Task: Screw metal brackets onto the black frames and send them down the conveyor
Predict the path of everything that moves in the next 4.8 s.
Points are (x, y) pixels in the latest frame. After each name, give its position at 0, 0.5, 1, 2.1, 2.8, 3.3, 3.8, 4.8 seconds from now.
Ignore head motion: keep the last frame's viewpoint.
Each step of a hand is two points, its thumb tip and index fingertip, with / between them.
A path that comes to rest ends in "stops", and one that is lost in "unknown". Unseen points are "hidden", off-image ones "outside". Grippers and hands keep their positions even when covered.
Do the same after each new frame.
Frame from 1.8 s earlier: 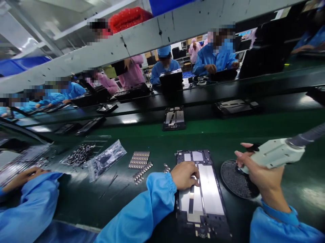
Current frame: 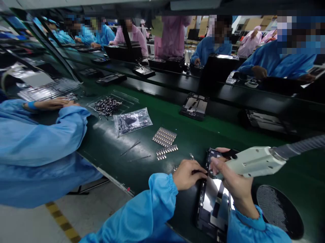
white electric screwdriver: (252, 163) (243, 159) (255, 160) (263, 156) hidden hidden hidden outside
black frame with silver panels: (218, 199) (218, 198) (218, 198) (216, 166) (222, 164) (226, 162) (228, 199) (231, 199)
left hand: (206, 176)/(207, 174) (205, 171)/(203, 169) (209, 168)/(210, 170) (205, 168)/(202, 159) (207, 146)/(208, 144) (209, 157)/(209, 154) (214, 169)/(204, 167) (205, 181)/(197, 179)
right hand: (213, 157)/(217, 150) (213, 154)/(219, 149) (216, 154)/(222, 151) (221, 144)/(229, 136) unknown

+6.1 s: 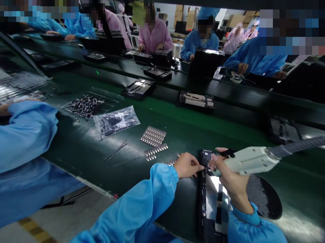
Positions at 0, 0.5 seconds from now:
white electric screwdriver: (249, 162) (241, 160)

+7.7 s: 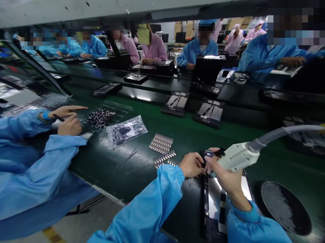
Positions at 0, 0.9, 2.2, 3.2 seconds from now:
white electric screwdriver: (236, 158) outside outside (245, 156)
strip of metal brackets: (172, 163) (176, 168) (174, 167) (184, 169)
left hand: (207, 174)/(203, 165) (166, 165)/(168, 166) (172, 166)/(168, 167) (182, 166)/(187, 164)
right hand: (206, 156)/(210, 152) (257, 173)/(263, 159) (291, 180)/(297, 181) (214, 155)/(219, 149)

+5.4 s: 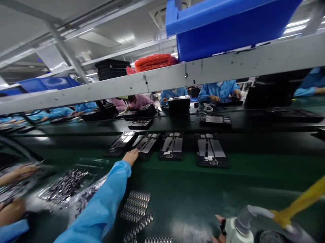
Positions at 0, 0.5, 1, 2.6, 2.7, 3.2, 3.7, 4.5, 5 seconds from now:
white electric screwdriver: hidden (233, 219) outside outside outside (211, 217) (211, 227) outside outside
black frame with silver panels: (146, 144) (157, 168) outside outside outside outside outside stops
strip of metal brackets: (158, 240) (158, 240) (158, 240) (158, 240) (158, 240) (158, 240) outside outside outside

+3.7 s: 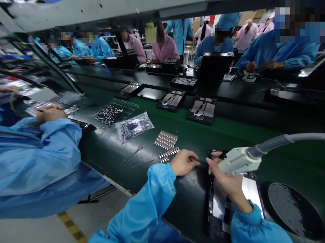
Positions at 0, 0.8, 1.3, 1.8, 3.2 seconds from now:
white electric screwdriver: (239, 162) outside outside outside (263, 156)
strip of metal brackets: (181, 165) (185, 170) (188, 165) stops
left hand: (196, 163)/(198, 162) (181, 167)/(177, 167) (181, 165)/(177, 166) (208, 187)/(213, 188) outside
right hand: (208, 157)/(213, 155) (303, 182)/(316, 185) (290, 177)/(299, 176) (254, 167)/(259, 164) (223, 153)/(230, 143)

